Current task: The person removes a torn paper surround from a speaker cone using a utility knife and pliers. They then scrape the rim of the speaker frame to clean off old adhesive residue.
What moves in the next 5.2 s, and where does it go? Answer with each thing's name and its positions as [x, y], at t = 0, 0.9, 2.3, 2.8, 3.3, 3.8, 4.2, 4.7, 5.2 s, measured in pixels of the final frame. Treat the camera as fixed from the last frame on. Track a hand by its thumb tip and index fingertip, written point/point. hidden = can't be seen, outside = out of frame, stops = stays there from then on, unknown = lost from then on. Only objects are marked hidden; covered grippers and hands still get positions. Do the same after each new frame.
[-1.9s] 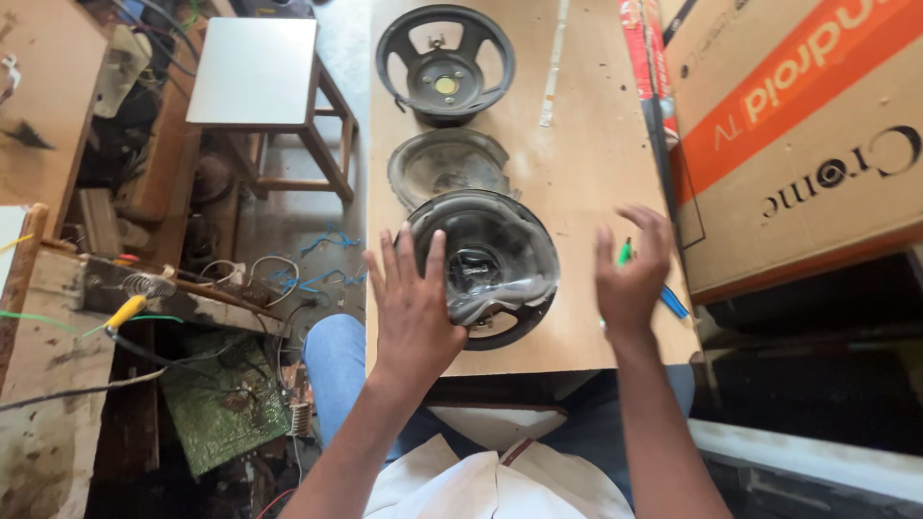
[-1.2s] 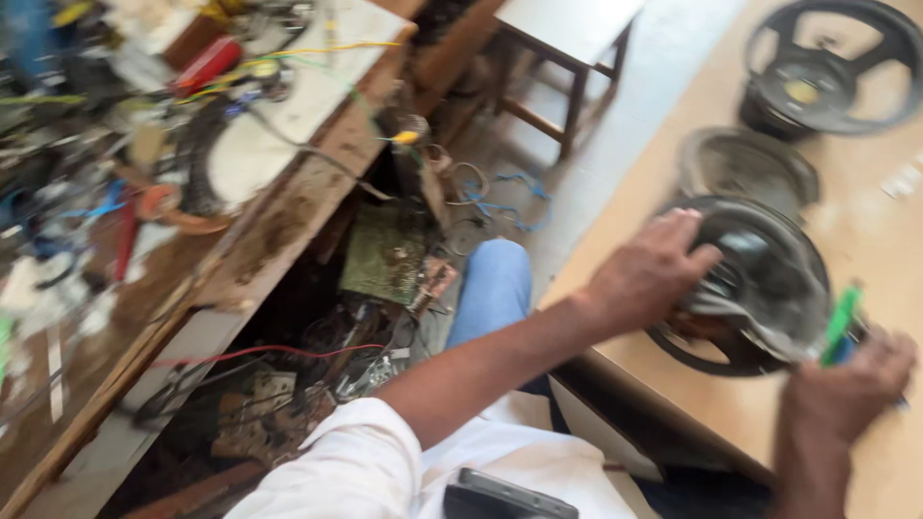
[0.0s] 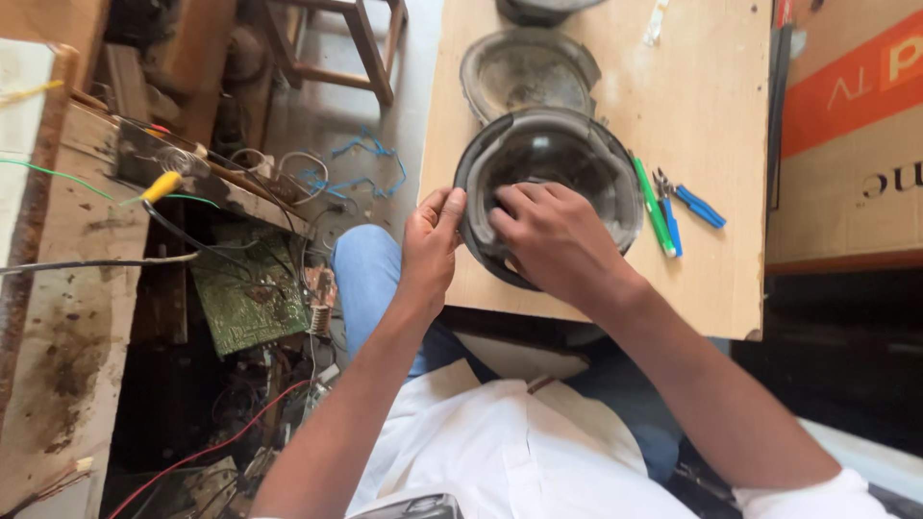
black metal speaker frame: [548, 200] [566, 194] [568, 200] [568, 200] [568, 204] [569, 205] [569, 206] [571, 225] [582, 241]
black speaker cone with grey surround: [551, 187] [573, 179] [570, 185] [576, 176] [567, 194] [572, 193] [572, 190] [581, 214] [577, 246]
green utility knife: [653, 205] [653, 205] [690, 213] [745, 224] [709, 192] [718, 195] [720, 218] [672, 192] [628, 232]
left hand: [461, 175]/[474, 169] [485, 178]/[469, 144] [645, 249]/[616, 224] [619, 217]/[600, 225] [652, 261]/[608, 225] [649, 263]/[606, 231] [627, 230]/[601, 237] [614, 274]/[596, 277] [572, 244]/[588, 182]
right hand: [517, 242]/[499, 218] [541, 229]/[532, 205] [718, 225]/[705, 237] [726, 258]/[714, 269] [668, 191]/[673, 203] [669, 198]/[680, 208] [712, 236]/[687, 240] [631, 213]/[652, 203] [609, 239]/[606, 203]

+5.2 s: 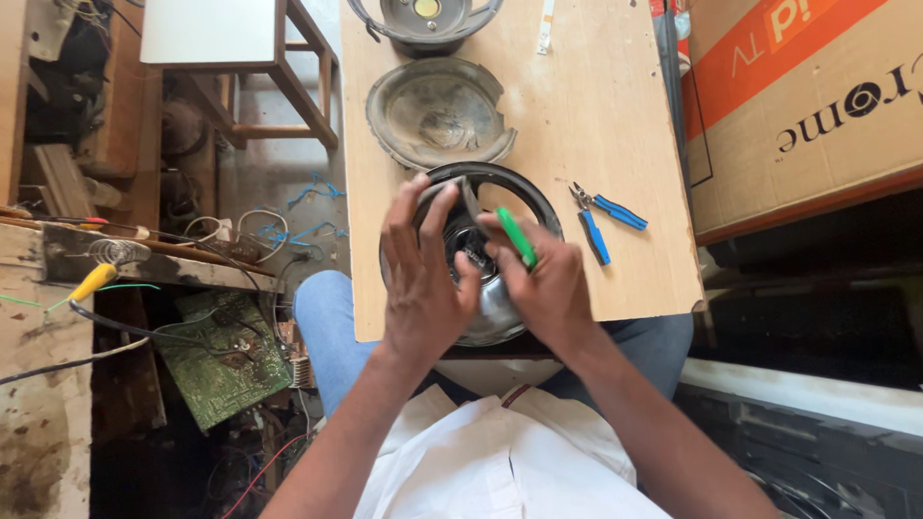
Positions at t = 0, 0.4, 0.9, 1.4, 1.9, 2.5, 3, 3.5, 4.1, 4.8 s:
black metal speaker frame: [472, 254] [477, 257] [473, 261] [471, 263] [473, 265] [484, 271] [481, 269] [481, 269] [466, 253] [465, 261]
black speaker cone with grey surround: [467, 259] [468, 267] [463, 276] [473, 275] [477, 276] [483, 287] [481, 286] [481, 290] [447, 245] [447, 254]
green utility knife: [515, 236] [543, 238] [569, 269] [610, 260] [609, 252] [490, 161] [487, 166] [491, 165] [517, 162] [511, 244]
left hand: [459, 259]/[453, 199] [466, 220]/[457, 216] [490, 223]/[480, 225] [510, 227]/[486, 172] [530, 235]/[498, 194] [538, 247]/[512, 216] [539, 252]/[512, 239] [498, 271]/[517, 249] [534, 333]/[511, 272] [496, 303]/[492, 293]
right hand: [503, 245]/[492, 212] [508, 259]/[513, 242] [538, 255]/[527, 253] [584, 250]/[569, 246] [606, 244]/[573, 243] [463, 191]/[486, 190] [468, 191]/[482, 171] [468, 190]/[498, 181] [486, 177]/[535, 175] [529, 256]/[525, 244]

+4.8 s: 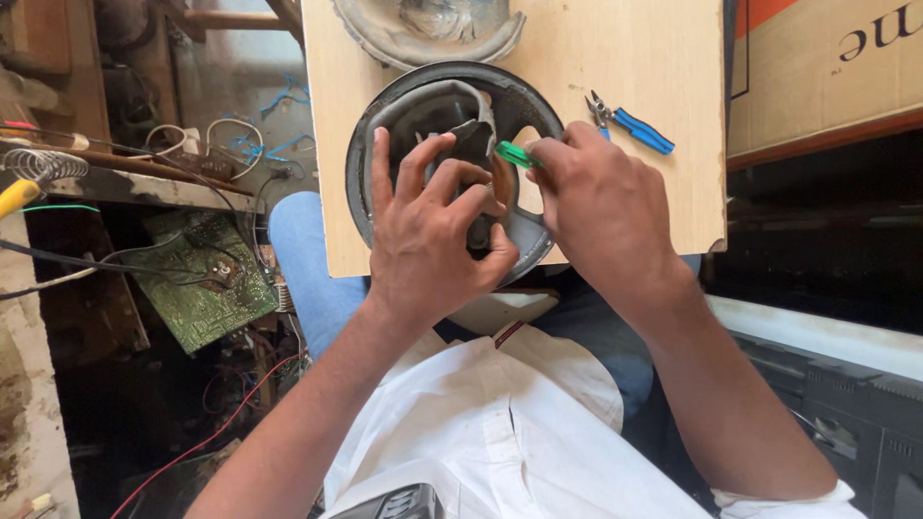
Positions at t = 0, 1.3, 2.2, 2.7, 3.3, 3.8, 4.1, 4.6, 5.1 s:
black metal speaker frame: [459, 176] [481, 188] [482, 182] [478, 189] [474, 166] [465, 151] [467, 151] [452, 173] [458, 185]
black speaker cone with grey surround: [436, 166] [473, 184] [469, 182] [471, 190] [451, 169] [467, 163] [471, 178] [452, 202] [461, 217]
green utility knife: [516, 156] [542, 181] [529, 219] [535, 209] [590, 168] [637, 134] [623, 129] [618, 171] [618, 171]
left hand: [494, 228]/[490, 216] [508, 177]/[398, 100] [489, 157]/[399, 89] [498, 241]/[510, 226] [483, 189]/[492, 177] [513, 182]/[509, 142] [475, 149]/[484, 81] [462, 178]/[458, 160] [464, 71]/[425, 66]
right hand: [537, 173]/[533, 156] [556, 190]/[565, 182] [546, 230]/[557, 229] [549, 219]/[554, 212] [526, 246]/[534, 248] [639, 138]/[653, 125] [608, 126]/[624, 127] [474, 178]/[489, 158] [465, 192]/[484, 174]

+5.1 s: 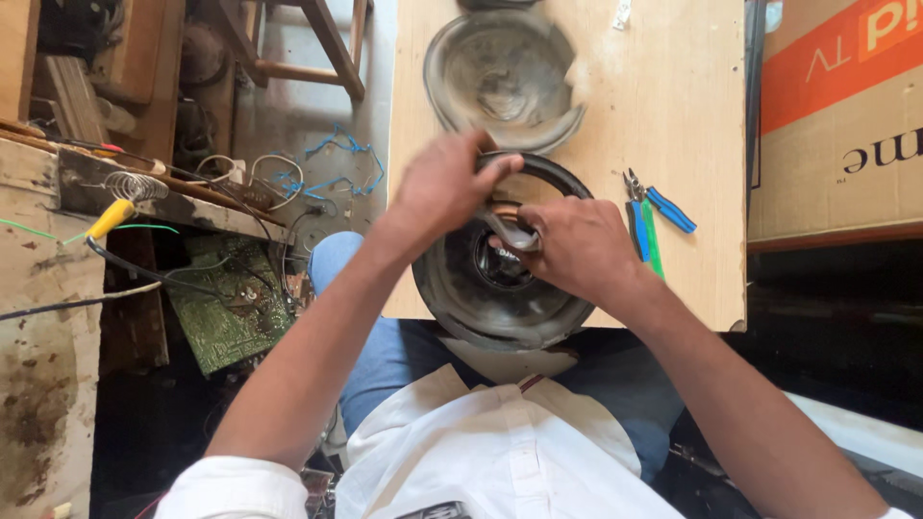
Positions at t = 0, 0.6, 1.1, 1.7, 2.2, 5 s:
black metal speaker frame: [505, 242] [515, 269] [531, 274] [537, 261] [536, 244] [502, 237]
black speaker cone with grey surround: [502, 271] [504, 299] [525, 305] [536, 297] [515, 335] outside
left hand: [524, 150]/[488, 141] [514, 179]/[509, 198] [516, 186]/[508, 209] [520, 172]/[507, 191] [514, 146]/[507, 163] [446, 153]/[435, 162]
right hand: [509, 249]/[526, 235] [545, 286]/[541, 270] [569, 307]/[544, 272] [486, 240]/[503, 248] [489, 321]/[513, 284] outside

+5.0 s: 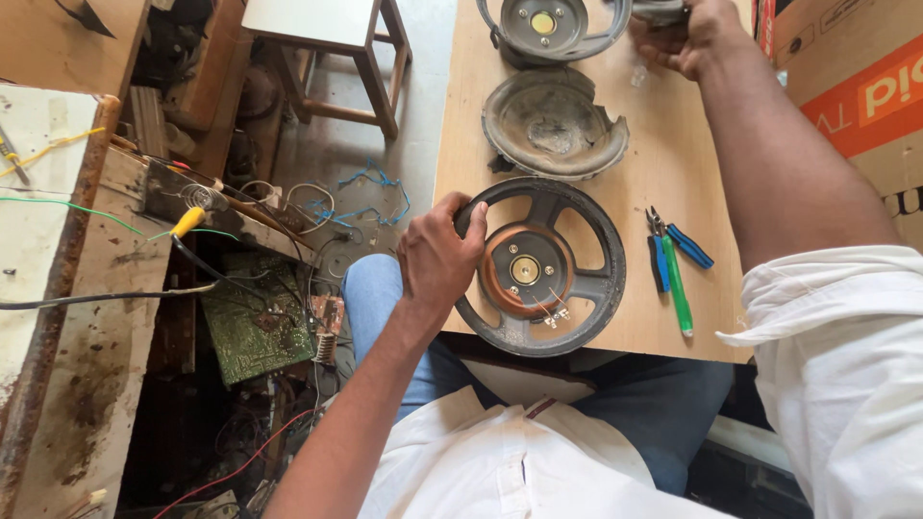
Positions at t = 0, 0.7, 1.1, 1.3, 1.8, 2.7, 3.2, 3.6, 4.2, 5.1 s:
black metal speaker frame: [534, 267] [527, 266] [523, 266] [518, 266] [511, 266] [529, 256] [529, 260] [533, 270] [528, 276] [544, 273]
black speaker cone with grey surround: [659, 14] [662, 64] [662, 64] [662, 64] [662, 64] [662, 64] [662, 64] [662, 64] [662, 64] hidden
orange fabric spider ring: [526, 270] [527, 262] [526, 264] [526, 264] [521, 260] [527, 258] [530, 257] [543, 276] [538, 276] [560, 283]
left hand: [491, 191]/[479, 198] [536, 315]/[546, 306] [545, 305]/[531, 297] [546, 310]/[541, 301] [533, 316]/[554, 305] [576, 295]/[573, 280] [550, 315]/[562, 307] [542, 330]/[550, 316] [542, 323]/[542, 315] [551, 326]/[550, 317]
right hand: outside [614, 168]/[611, 170] [559, 299]/[573, 278] [557, 314]/[562, 303] [562, 287]/[565, 281] [572, 274]/[569, 268] [574, 268]/[576, 268] [577, 265]/[578, 255] [593, 274]/[637, 222] [613, 261]/[644, 215]

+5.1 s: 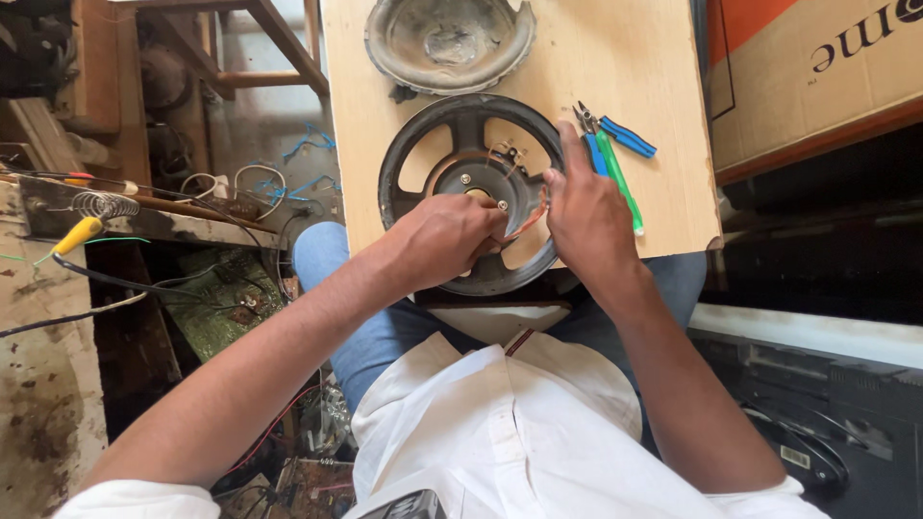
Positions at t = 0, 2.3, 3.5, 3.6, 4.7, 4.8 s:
black metal speaker frame: [476, 195] [496, 177] [493, 174] [496, 176] [493, 177] [490, 184]
orange fabric spider ring: [487, 199] [494, 162] [524, 154] [547, 153] [298, 111] hidden
left hand: [494, 247]/[491, 239] [542, 210]/[529, 196] [556, 194]/[545, 182] [541, 215]/[534, 196] [348, 90]/[331, 71] [310, 73]/[245, 41]
right hand: [538, 162]/[561, 103] [506, 102]/[542, 107] [510, 85]/[543, 107] [507, 98]/[539, 112] [510, 105]/[537, 112] [502, 106]/[527, 109]

